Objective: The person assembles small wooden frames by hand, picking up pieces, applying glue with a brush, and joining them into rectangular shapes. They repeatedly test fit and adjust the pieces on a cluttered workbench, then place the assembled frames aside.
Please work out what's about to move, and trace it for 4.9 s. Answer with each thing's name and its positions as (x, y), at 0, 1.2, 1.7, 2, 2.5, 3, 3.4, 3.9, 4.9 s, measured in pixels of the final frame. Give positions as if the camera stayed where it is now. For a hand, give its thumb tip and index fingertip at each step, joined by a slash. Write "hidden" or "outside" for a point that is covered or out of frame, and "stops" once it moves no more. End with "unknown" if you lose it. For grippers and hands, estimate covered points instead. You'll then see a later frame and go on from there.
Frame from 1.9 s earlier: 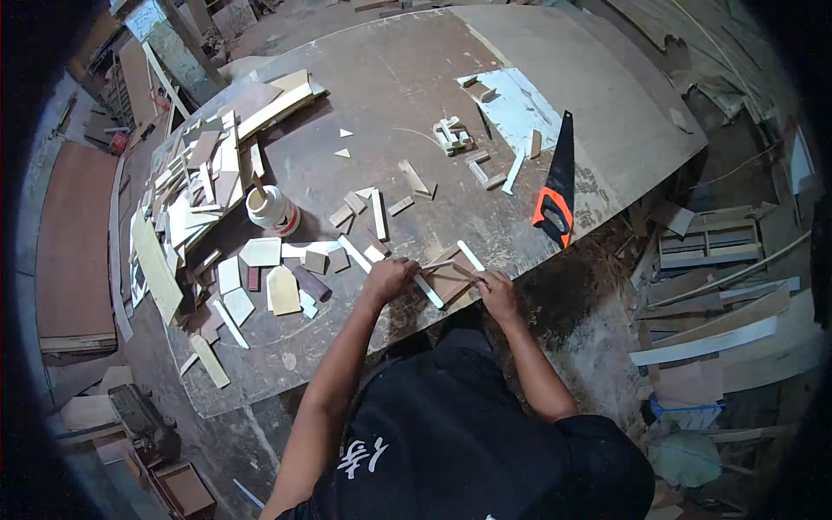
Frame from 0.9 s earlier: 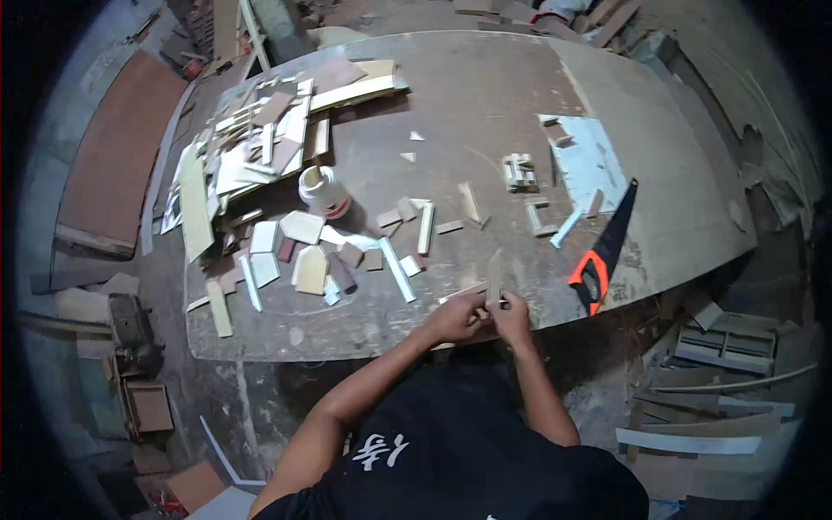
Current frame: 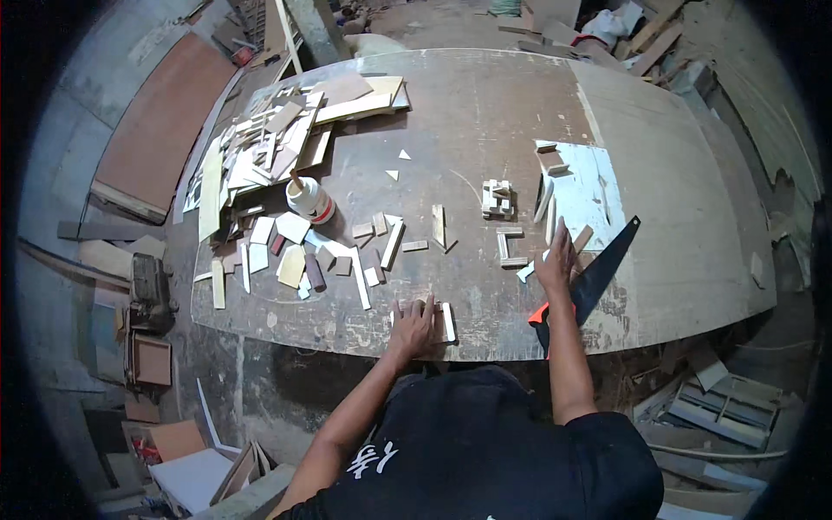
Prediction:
rectangular wooden frame with plywood panel: (429, 322) (441, 294) (441, 294) (441, 294) (441, 294) (444, 305) (450, 310) stops
small triangular wood piece: (393, 174) (393, 174) (394, 188) (395, 197) (403, 247) (420, 286) (421, 293) (426, 290) (432, 299)
left hand: (430, 323)/(430, 296) (447, 307)/(447, 249) (399, 189)/(399, 179) (399, 199)/(387, 198) (408, 251)/(402, 254) (423, 286)/(416, 289) (422, 298)/(425, 294) (429, 297)/(426, 287) (433, 301)/(429, 296)
right hand: (542, 250)/(563, 220) (488, 320)/(492, 306) (490, 325)/(494, 311) (490, 324)/(495, 309) (491, 321)/(494, 307) (463, 330)/(481, 296) (470, 334)/(484, 302) (472, 334)/(485, 298) (470, 333)/(488, 296)

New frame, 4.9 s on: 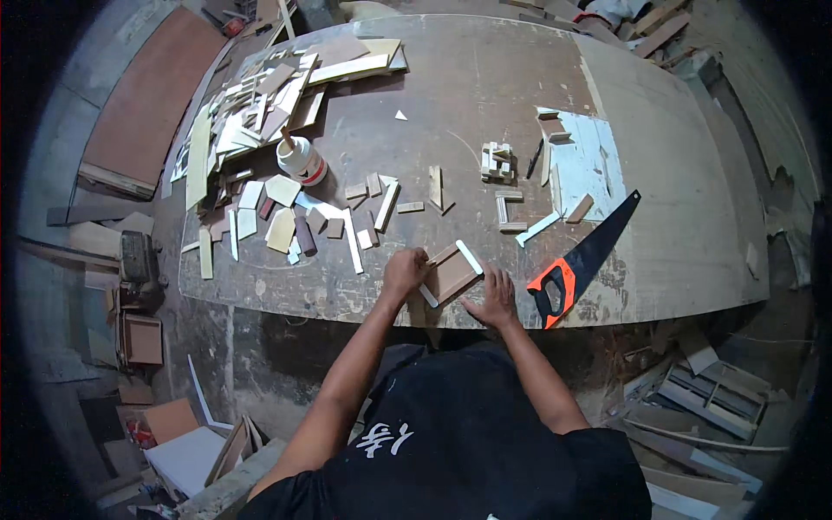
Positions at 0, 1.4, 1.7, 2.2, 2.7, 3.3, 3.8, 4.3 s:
rectangular wooden frame with plywood panel: (450, 274) (447, 278) (459, 274) (487, 275) (515, 261) (513, 276) (510, 299) (518, 302)
small triangular wood piece: (428, 263) (422, 268) (432, 269) (481, 283) (488, 277) (481, 278) (492, 284) (502, 281)
left hand: (428, 266)/(424, 261) (417, 265)/(416, 268) (425, 268)/(427, 272) (472, 280)/(475, 281) (477, 273)/(478, 272) (472, 272)/(470, 273) (483, 283)/(480, 280) (490, 275)/(488, 277)
right hand: (466, 300)/(486, 262) (465, 293)/(487, 262) (477, 286)/(493, 260) (477, 286)/(504, 263) (508, 279)/(531, 244) (482, 307)/(542, 256) (473, 327)/(529, 275) (478, 323)/(538, 282)

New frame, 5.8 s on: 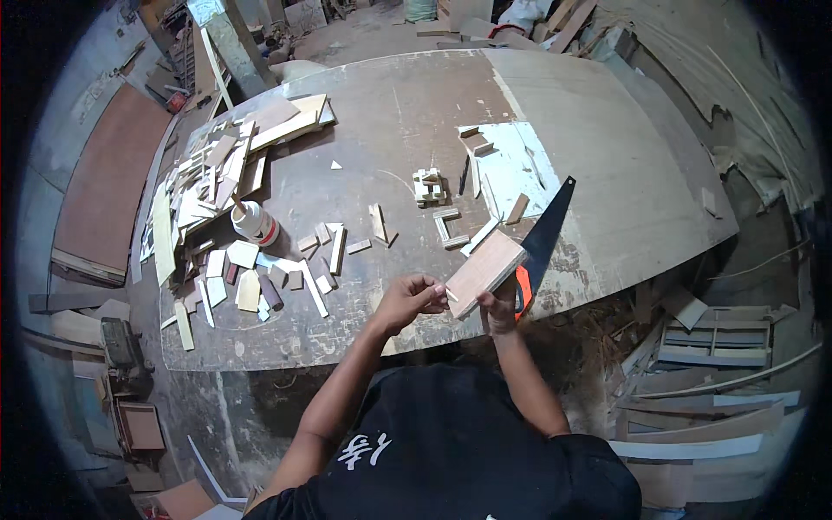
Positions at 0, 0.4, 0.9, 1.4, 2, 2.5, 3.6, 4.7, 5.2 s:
rectangular wooden frame with plywood panel: (485, 273) (481, 276) (475, 274) (475, 273) (471, 265) (476, 268) (443, 296) hidden hidden
small triangular wood piece: (450, 294) (453, 302) (452, 311) (452, 311) (454, 306) (439, 297) (369, 308) (306, 328) (313, 330)
left hand: (441, 286)/(444, 290) (447, 307)/(448, 301) (447, 317)/(453, 306) (447, 317)/(453, 306) (449, 309)/(453, 300) (438, 303)/(437, 294) (369, 310)/(372, 314) (303, 327)/(309, 327) (312, 331)/(318, 330)
right hand: (475, 296)/(500, 254) (480, 286)/(487, 256) (474, 282)/(482, 253) (470, 285)/(486, 248) (463, 280)/(485, 236) (485, 277)/(475, 247) (453, 303)/(461, 289) (294, 231)/(291, 223) (254, 202)/(261, 197)

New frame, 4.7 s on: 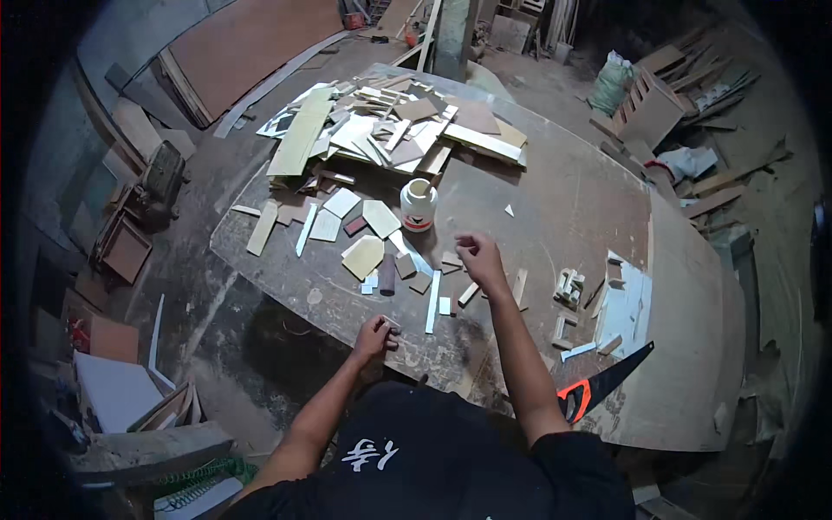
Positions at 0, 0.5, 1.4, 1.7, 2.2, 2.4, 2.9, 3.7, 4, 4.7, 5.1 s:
small triangular wood piece: (391, 325) (396, 331) (400, 325) (452, 329) (527, 370) (532, 371) (531, 365) (524, 369) stops
glue brush with wooden handle: (430, 185) (427, 182) (479, 212) (554, 330) (586, 392) (587, 390) (580, 385) stops
left hand: (389, 323)/(394, 326) (396, 332)/(400, 334) (399, 324)/(405, 329) (447, 325)/(452, 325) (524, 364)/(526, 366) (530, 366)/(532, 367) (525, 363)/(528, 365) stops
right hand: (459, 247)/(458, 237) (431, 188)/(438, 188) (527, 223)/(524, 214) (589, 344)/(588, 334) (612, 401)/(611, 392) (611, 397)/(610, 389) (604, 391)/(604, 382) stops

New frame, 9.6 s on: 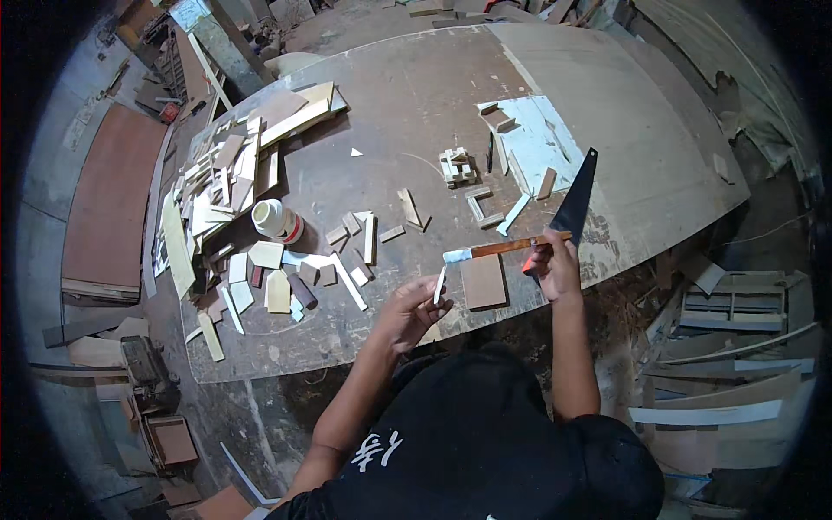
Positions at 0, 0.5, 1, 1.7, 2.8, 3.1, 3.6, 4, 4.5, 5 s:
rectangular wooden frame with plywood panel: (484, 278) (484, 278) (484, 278) (484, 278) (484, 278) (484, 278) (480, 275) (478, 269) (479, 264) (467, 280)
small triangular wood piece: (439, 285) (438, 289) (444, 287) (416, 277) (281, 311) (294, 304) (345, 280) (398, 254) stops
glue brush with wooden handle: (507, 246) (502, 257) (514, 242) (503, 223) (256, 195) (256, 212) stops
left hand: (430, 285)/(441, 282) (429, 287)/(441, 283) (434, 287)/(444, 282) (405, 284)/(406, 279) (278, 322)/(279, 316) (290, 314)/(290, 309) (336, 288)/(339, 282) (389, 261)/(390, 257) stops
right hand: (548, 231)/(543, 241) (546, 233)/(540, 244) (554, 228)/(548, 240) (550, 226)/(540, 231) (263, 188)/(269, 181) (287, 217)/(282, 186) (485, 314)/(500, 292) (466, 294)/(507, 253) (481, 278)/(485, 260) (477, 279)/(467, 268)

